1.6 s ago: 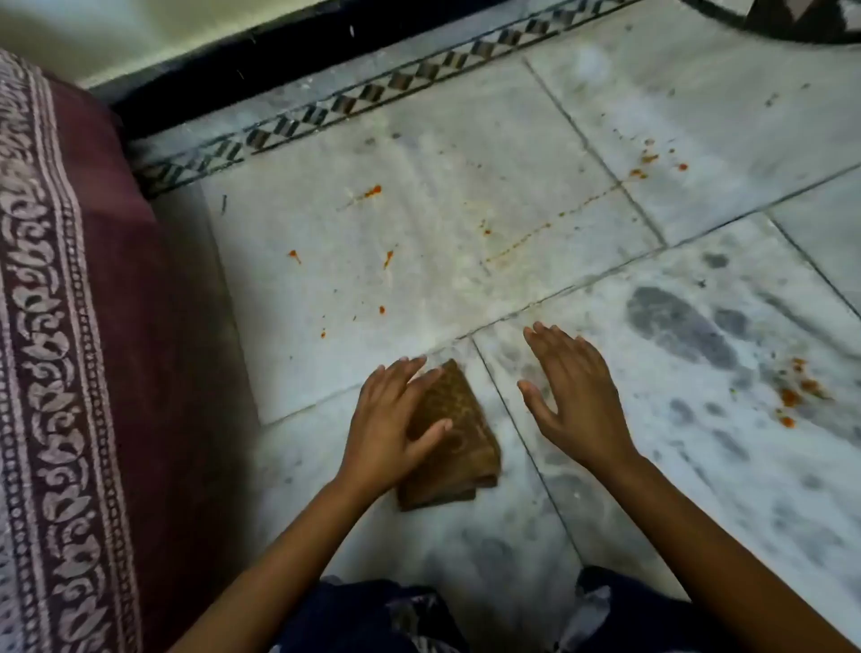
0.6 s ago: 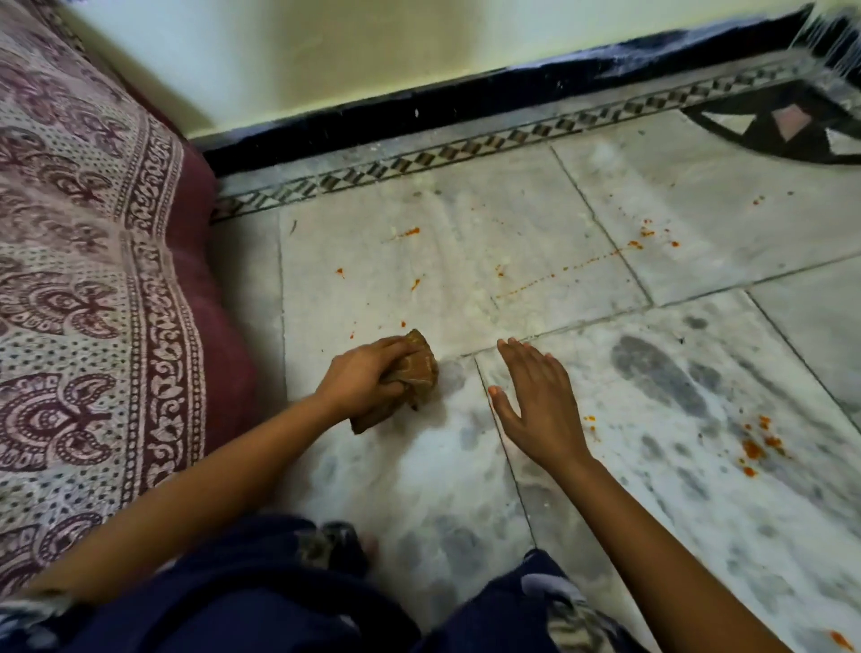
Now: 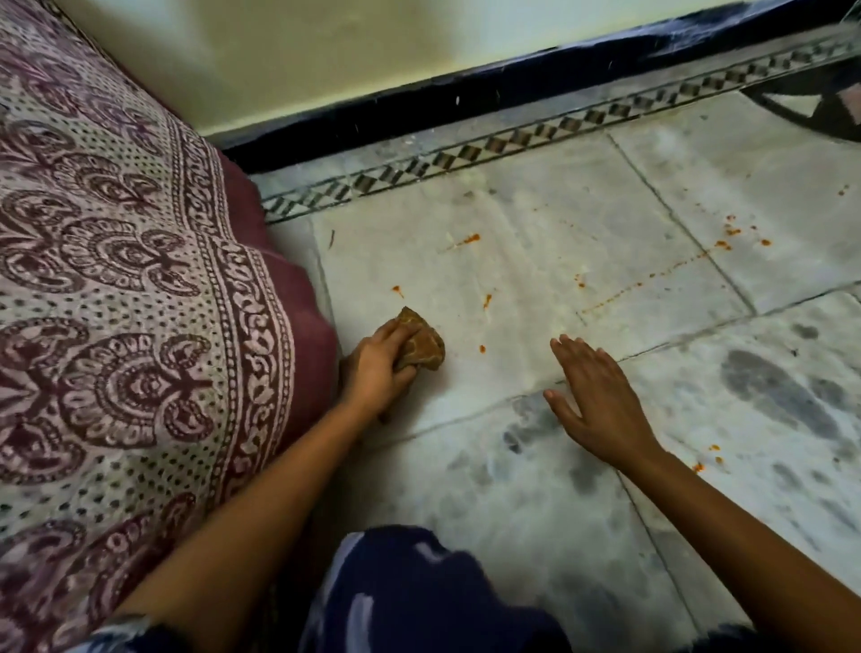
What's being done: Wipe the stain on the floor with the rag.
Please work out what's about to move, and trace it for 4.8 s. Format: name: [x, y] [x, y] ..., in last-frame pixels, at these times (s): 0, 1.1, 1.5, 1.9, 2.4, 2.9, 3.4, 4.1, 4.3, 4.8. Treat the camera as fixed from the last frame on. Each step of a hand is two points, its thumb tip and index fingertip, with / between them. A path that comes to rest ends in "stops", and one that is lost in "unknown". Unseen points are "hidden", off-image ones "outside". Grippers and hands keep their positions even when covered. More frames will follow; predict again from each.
brown patterned rag: [410, 346] [424, 341] [441, 350] [462, 348] [452, 340] [473, 328] [473, 314] [433, 297] [404, 325] [390, 303]
left hand: [423, 364]/[415, 331] [452, 357]/[436, 321] [478, 376]/[460, 331] [494, 377]/[484, 332] [484, 370]/[473, 325] [499, 363]/[499, 319] [501, 346]/[496, 305] [471, 321]/[456, 283] [435, 351]/[424, 309] [422, 330]/[409, 292]
right hand: [546, 385]/[555, 345] [519, 374]/[545, 343] [522, 375]/[551, 342] [523, 377]/[553, 336] [523, 379]/[551, 341] [555, 354]/[583, 322] [556, 357]/[584, 324] [506, 327]/[522, 294] stops

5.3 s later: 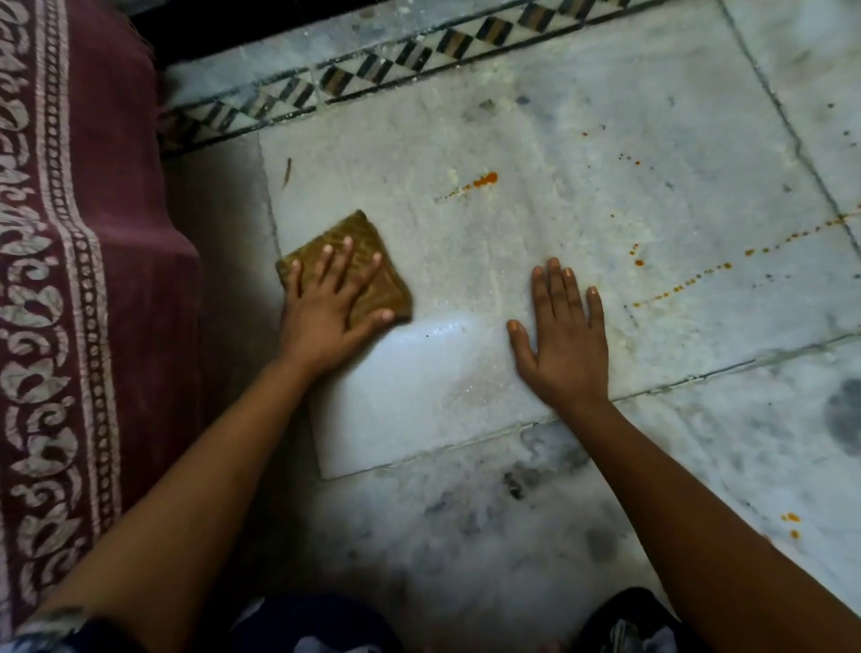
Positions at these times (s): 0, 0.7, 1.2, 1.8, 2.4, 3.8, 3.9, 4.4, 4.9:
brown patterned rag: [344, 273] [395, 165] [424, 136] [477, 166] [441, 230] [487, 243] [455, 230] [506, 269] [511, 179]
left hand: [388, 308]/[371, 249] [442, 182]/[426, 143] [477, 156]/[457, 118] [515, 203]/[516, 160] [482, 240]/[501, 196] [537, 248]/[530, 192] [504, 225]/[485, 178] [531, 273]/[539, 223] [570, 176]/[542, 126]
right hand: [515, 318]/[541, 270] [533, 235]/[566, 187] [534, 240]/[567, 196] [533, 238]/[567, 193] [533, 237]/[567, 194] [666, 278]/[717, 240] [694, 291]/[751, 256] [710, 315]/[780, 287] [723, 301]/[797, 286]

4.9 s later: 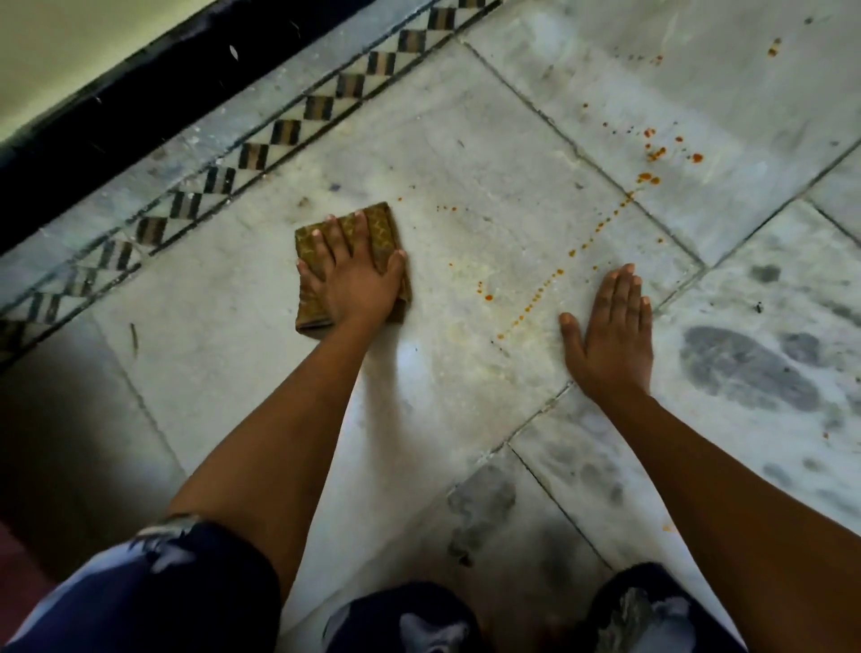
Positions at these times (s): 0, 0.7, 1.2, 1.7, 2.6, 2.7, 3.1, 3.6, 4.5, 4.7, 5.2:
brown patterned rag: [351, 268] [428, 248] [411, 256] [418, 241] [471, 277] [439, 253] [474, 267] [569, 228] [583, 249] [558, 216] [586, 221]
left hand: [400, 248]/[358, 212] [471, 262]/[474, 217] [451, 267]/[450, 218] [462, 255]/[450, 203] [514, 297]/[512, 247] [482, 263]/[474, 214] [516, 295]/[513, 238] [615, 247]/[621, 197] [627, 270]/[632, 233] [606, 221]/[612, 185] [634, 234]/[644, 196]
right hand: [565, 311]/[618, 272] [565, 312]/[617, 274] [564, 312]/[613, 275] [566, 313]/[614, 279] [619, 306]/[668, 273] [620, 306]/[669, 273] [622, 306]/[671, 271] [639, 306]/[688, 271] [638, 308]/[700, 281] stops

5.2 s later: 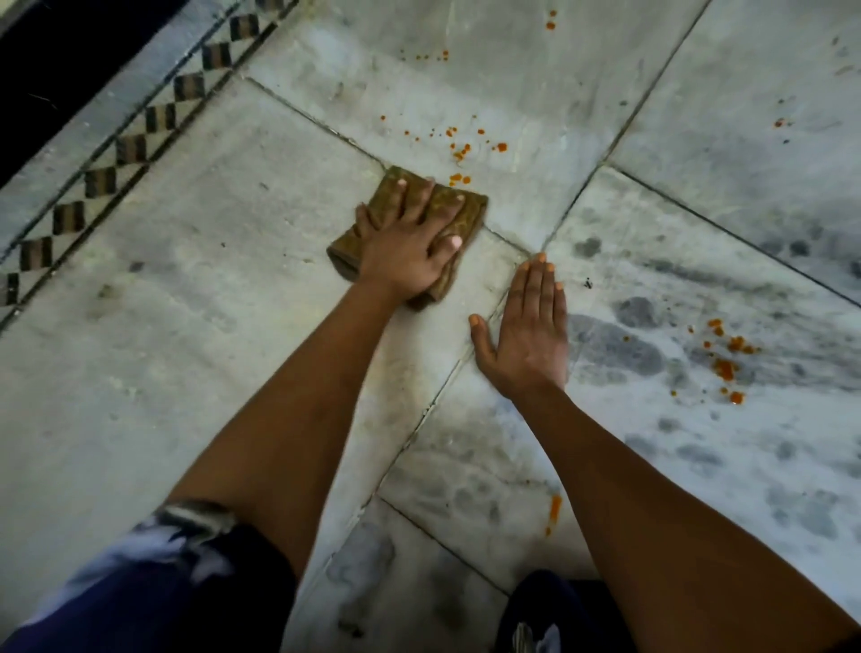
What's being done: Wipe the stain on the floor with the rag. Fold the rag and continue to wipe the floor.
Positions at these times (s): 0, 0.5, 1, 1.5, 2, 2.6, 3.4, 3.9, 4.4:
brown patterned rag: [409, 234] [366, 251] [339, 305] [323, 330] [305, 300] [320, 252] [281, 380] [252, 442] [236, 287]
left hand: [457, 237]/[459, 196] [421, 259]/[412, 209] [390, 312]/[376, 258] [380, 341]/[365, 282] [363, 302]/[340, 252] [366, 249]/[344, 205] [327, 399]/[321, 337] [289, 445]/[296, 398] [143, 248]/[216, 215]
right hand: [477, 310]/[530, 263] [476, 312]/[528, 265] [439, 358]/[459, 302] [439, 360]/[459, 304] [439, 359]/[459, 303] [440, 356]/[461, 301] [440, 360]/[461, 305] [434, 355]/[459, 304] [312, 293]/[322, 204]

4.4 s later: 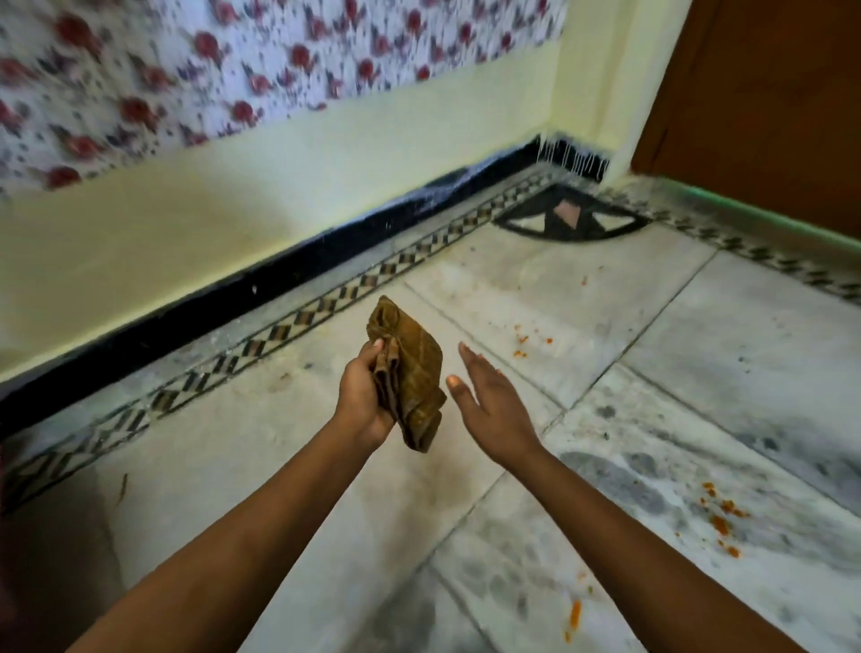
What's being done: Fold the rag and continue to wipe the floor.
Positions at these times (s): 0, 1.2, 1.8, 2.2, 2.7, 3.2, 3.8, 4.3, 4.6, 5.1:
brown patterned rag: [406, 372] [534, 284] [553, 335] [583, 288] [568, 319] [550, 338] [539, 341] [550, 350] [504, 375] [476, 246]
left hand: [380, 344]/[409, 338] [532, 248]/[537, 257] [519, 272]/[538, 265] [595, 254]/[624, 240] [586, 262]/[594, 268] [548, 312]/[535, 301] [549, 304]/[539, 308] [561, 326]/[540, 308] [506, 356]/[493, 339] [483, 245]/[474, 224]
right hand: [448, 377]/[458, 342] [518, 296]/[533, 266] [612, 351]/[600, 338] [620, 337]/[583, 351] [627, 316]/[559, 298] [635, 316]/[540, 306] [589, 320]/[543, 327] [572, 339]/[557, 341] [548, 352]/[543, 347] [571, 339]/[597, 324]

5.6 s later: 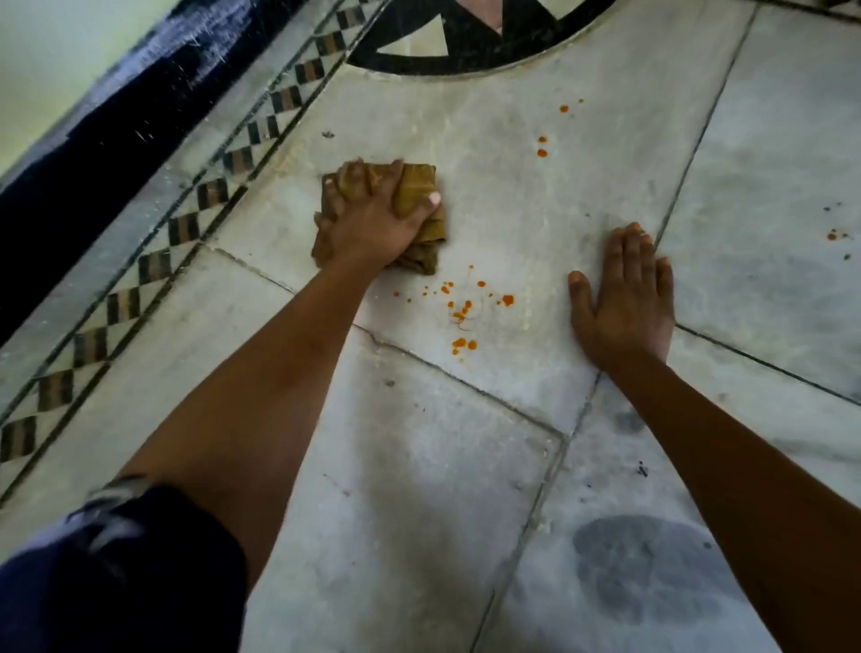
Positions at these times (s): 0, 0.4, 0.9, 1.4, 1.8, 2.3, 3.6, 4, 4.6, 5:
brown patterned rag: [383, 217] [371, 214] [375, 186] [418, 178] [517, 170] [518, 156] [573, 107] [534, 108] [486, 195] [432, 209]
left hand: [429, 198]/[395, 162] [418, 210]/[400, 162] [428, 179]/[404, 130] [472, 179]/[454, 130] [562, 196]/[561, 133] [538, 193]/[557, 137] [620, 144]/[619, 100] [589, 131]/[577, 83] [528, 215]/[536, 169] [481, 226]/[472, 180]
right hand: [577, 274]/[622, 229] [577, 272]/[624, 228] [579, 271]/[624, 227] [650, 208]/[696, 171] [646, 211]/[693, 171] [646, 210]/[690, 173] [646, 209]/[690, 170] [642, 210]/[686, 170] [629, 238]/[667, 201] [553, 324]/[576, 273]

